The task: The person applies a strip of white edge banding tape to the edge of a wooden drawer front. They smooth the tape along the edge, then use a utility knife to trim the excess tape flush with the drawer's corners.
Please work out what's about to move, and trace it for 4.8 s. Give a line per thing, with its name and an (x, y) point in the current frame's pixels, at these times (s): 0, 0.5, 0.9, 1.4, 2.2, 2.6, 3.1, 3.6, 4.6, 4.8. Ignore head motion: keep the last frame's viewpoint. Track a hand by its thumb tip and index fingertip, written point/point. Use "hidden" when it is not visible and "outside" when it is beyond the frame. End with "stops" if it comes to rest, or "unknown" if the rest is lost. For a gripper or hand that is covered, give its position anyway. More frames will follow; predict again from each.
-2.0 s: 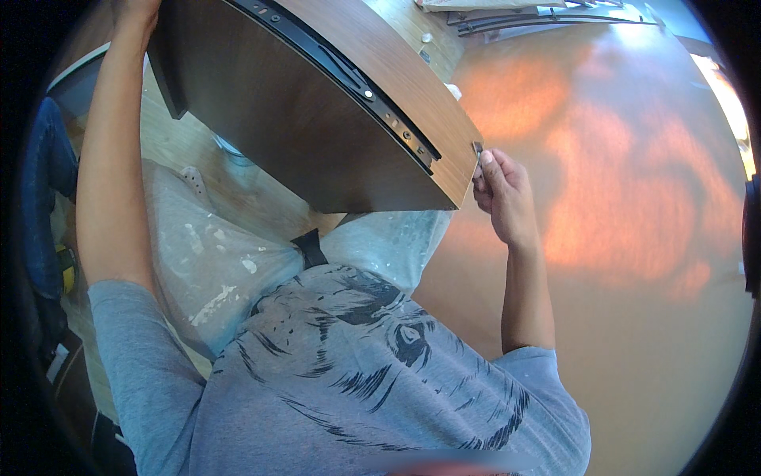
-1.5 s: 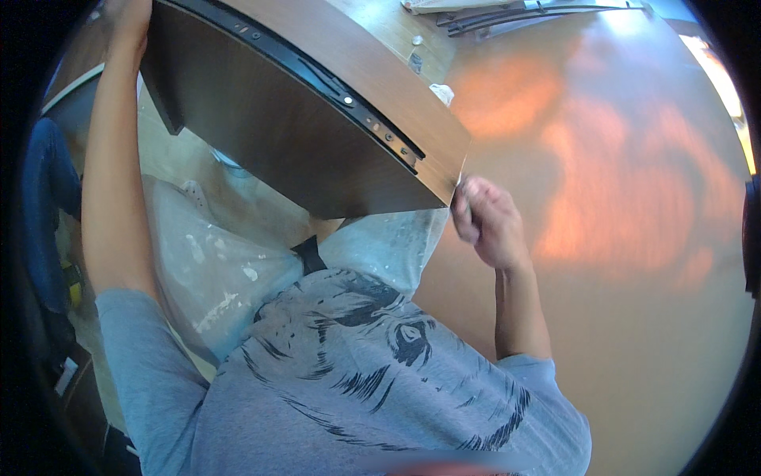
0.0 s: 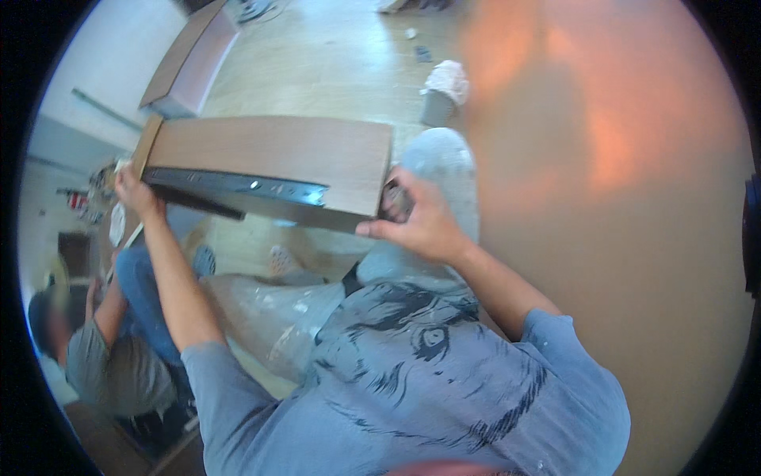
wooden drawer with black slide rail: (264, 176) (247, 158) (256, 147) (240, 165) (260, 157) (270, 147) (280, 142) stops
utility knife: (394, 200) (378, 82) (480, 86) (444, 214) hidden hidden hidden hidden hidden hidden
small dark sandpaper piece: hidden hidden hidden (461, 202) (445, 140) (416, 56) (407, 69) (374, 15) (413, 80) (419, 66)
roll of white tape: (122, 168) (114, 221) (107, 205) (92, 220) (104, 184) (114, 169) (117, 167) stops
left hand: (129, 162)/(126, 161) (117, 206)/(114, 213) (113, 202)/(115, 201) (99, 221)/(103, 214) (105, 180)/(104, 181) (123, 162)/(114, 168) (126, 157)/(116, 163) stops
right hand: (361, 239)/(374, 201) (351, 118)/(358, 87) (471, 94)/(464, 90) (447, 219)/(450, 214) (465, 181)/(466, 178) (410, 47)/(410, 46) (386, 46)/(394, 60) (366, 18)/(368, 29) (394, 60)/(401, 71) (403, 54)/(412, 64)

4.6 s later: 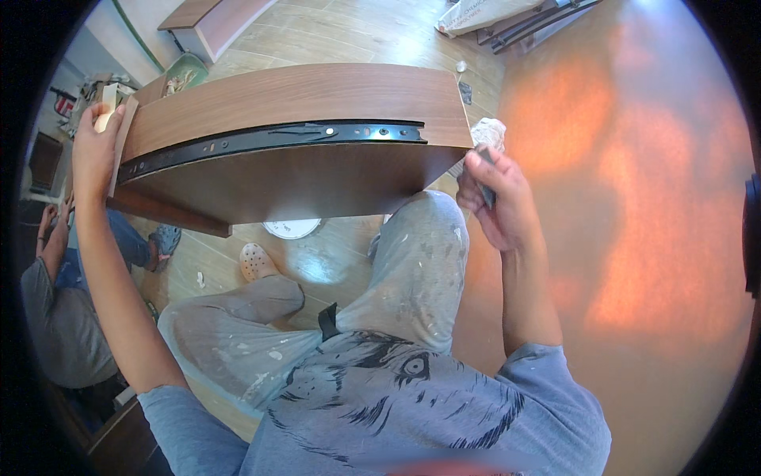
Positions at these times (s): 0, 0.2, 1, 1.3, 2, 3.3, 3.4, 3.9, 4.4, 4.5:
wooden drawer with black slide rail: (295, 145) (297, 142) (297, 139) (293, 137) (292, 140) (265, 139) (261, 140) (227, 145) (253, 144) (263, 141)
small dark sandpaper piece: (485, 174) (496, 162) (475, 113) (468, 75) (465, 51) (368, 49) (336, 51) (182, 85) (250, 61) (293, 52)
roll of white tape: (105, 114) (105, 111) (107, 115) (109, 114) (114, 112) (119, 101) (120, 100) (115, 99) stops
right hand: (475, 141)/(474, 154) (487, 139)/(487, 151) (459, 82)/(451, 91) (457, 58)/(457, 67) (441, 47)/(440, 45) (333, 54)/(353, 62) (292, 58)/(315, 65) (149, 104)/(164, 102) (213, 77)/(229, 69) (256, 66)/(271, 62)

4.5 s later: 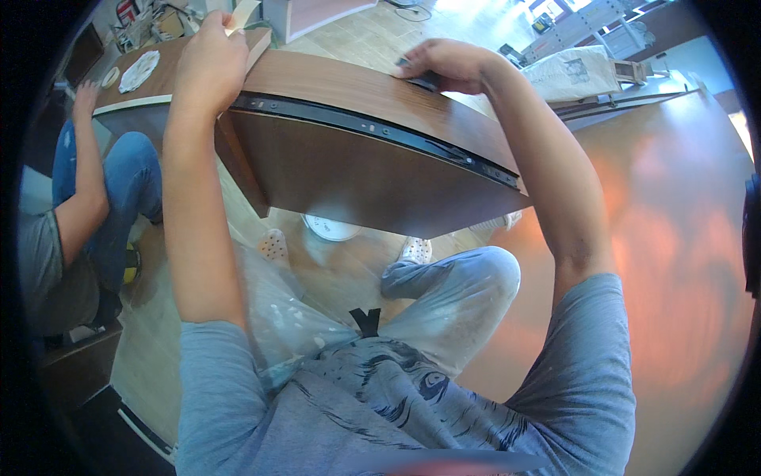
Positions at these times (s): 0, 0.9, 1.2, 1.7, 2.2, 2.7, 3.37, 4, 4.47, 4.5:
wooden drawer with black slide rail: (363, 143) (357, 147) (345, 145) (360, 142) (355, 151) (363, 156) (441, 185) stops
roll of white tape: (238, 18) (214, 31) (211, 30) (228, 28) (197, 56) (181, 46) (519, 132) (506, 195) (483, 175) (481, 173)
left hand: (236, 28)/(224, 19) (226, 33)/(209, 23) (223, 34)/(208, 21) (248, 37)/(224, 27) (223, 87)/(196, 55) (213, 51)/(176, 39) (558, 134)/(506, 73) (487, 203)/(454, 170) (409, 150)/(397, 138) (405, 143)/(392, 134)
right hand: (390, 76)/(395, 78) (499, 210)/(500, 202) (444, 134)/(439, 84) (525, 174)/(530, 138) (498, 162)/(493, 115) (527, 171)/(506, 120) (467, 175)/(527, 117) (507, 187)/(528, 154) (492, 190)/(507, 152) (490, 190)/(504, 155)

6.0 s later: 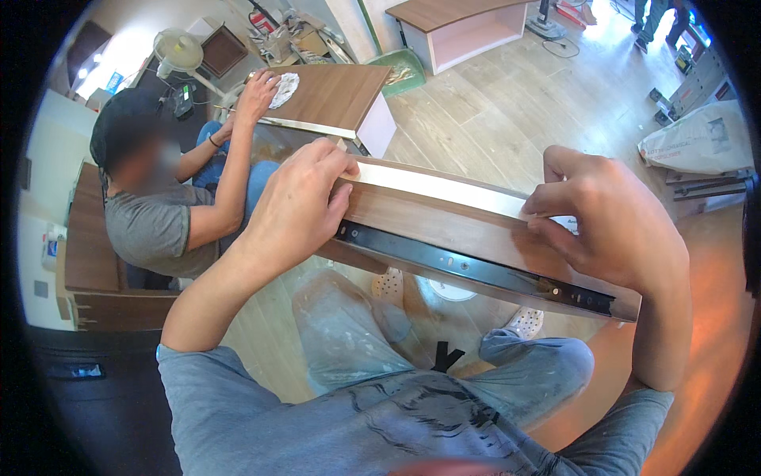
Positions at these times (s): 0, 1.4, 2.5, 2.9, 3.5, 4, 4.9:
wooden drawer with black slide rail: (458, 244) (450, 239) (448, 240) (444, 240) (444, 242) (442, 239) (442, 234)
roll of white tape: (559, 219) (523, 210) (510, 204) (512, 205) (526, 212) (527, 210) (553, 205)
left hand: (343, 189)/(348, 172) (344, 198)/(352, 170) (344, 203)/(349, 171) (341, 206)/(342, 170) (338, 209)/(341, 164) (331, 190)/(335, 164) (335, 171)/(343, 159)
right hand: (548, 224)/(555, 222) (531, 212)/(542, 214) (531, 213)/(544, 219) (533, 213)/(545, 219) (535, 216)/(545, 219) (534, 213)/(543, 216) (548, 202)/(537, 187)

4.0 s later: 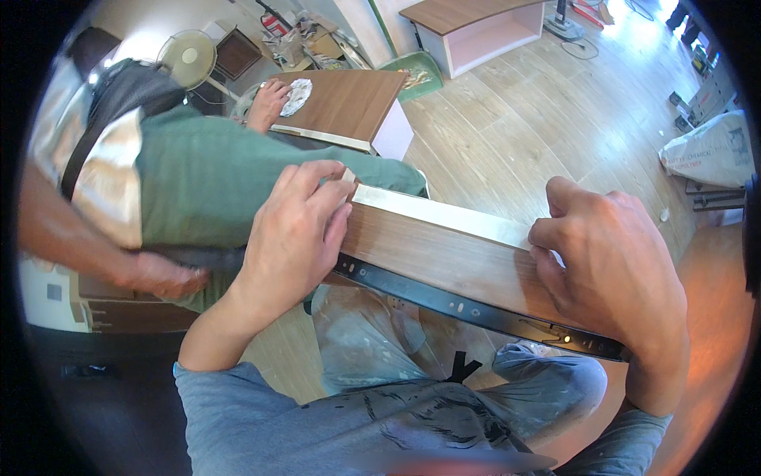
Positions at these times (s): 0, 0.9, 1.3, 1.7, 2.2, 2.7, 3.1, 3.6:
roll of white tape: (547, 248) (574, 245) (584, 242) (595, 224) (594, 244) (573, 254) (572, 254) (565, 252)
left hand: (344, 217)/(347, 190) (348, 196)/(355, 184) (366, 198)/(380, 186) (374, 190)/(376, 181) (363, 193)/(367, 186) (364, 196)/(372, 188) (356, 195)/(363, 182) (347, 183)/(336, 182)
right hand: (554, 251)/(563, 254) (569, 243)/(559, 227) (573, 245)/(560, 219) (586, 229)/(575, 200) (578, 242)/(566, 221) (565, 260)/(551, 244) (553, 258)/(554, 253) (582, 255)/(563, 231)

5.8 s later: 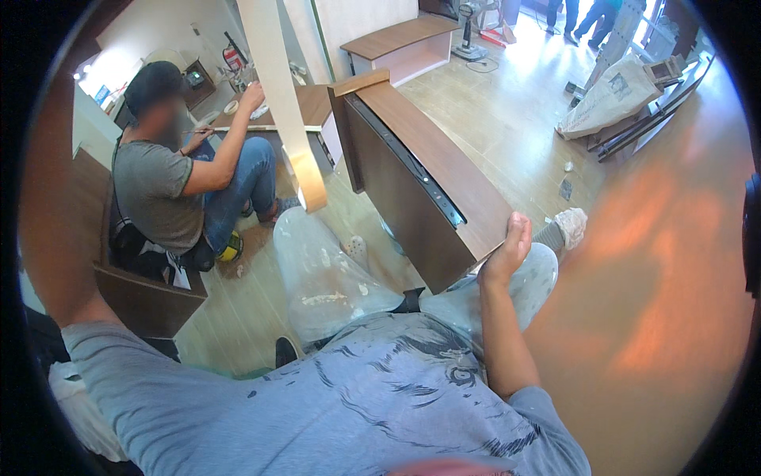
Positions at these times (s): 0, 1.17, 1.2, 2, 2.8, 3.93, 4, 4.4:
wooden drawer with black slide rail: (419, 181) (403, 161) stops
roll of white tape: (309, 184) (451, 198) (451, 197) (441, 198) (442, 196) (411, 220) (411, 220) (443, 190)
left hand: outside (381, 77)/(377, 76) (381, 81)/(376, 79) (374, 87)/(365, 86) stops
right hand: (516, 215)/(505, 220) (467, 221)/(471, 171) (468, 219)/(471, 166) (465, 200)/(459, 160) (472, 195)/(465, 158) unknown

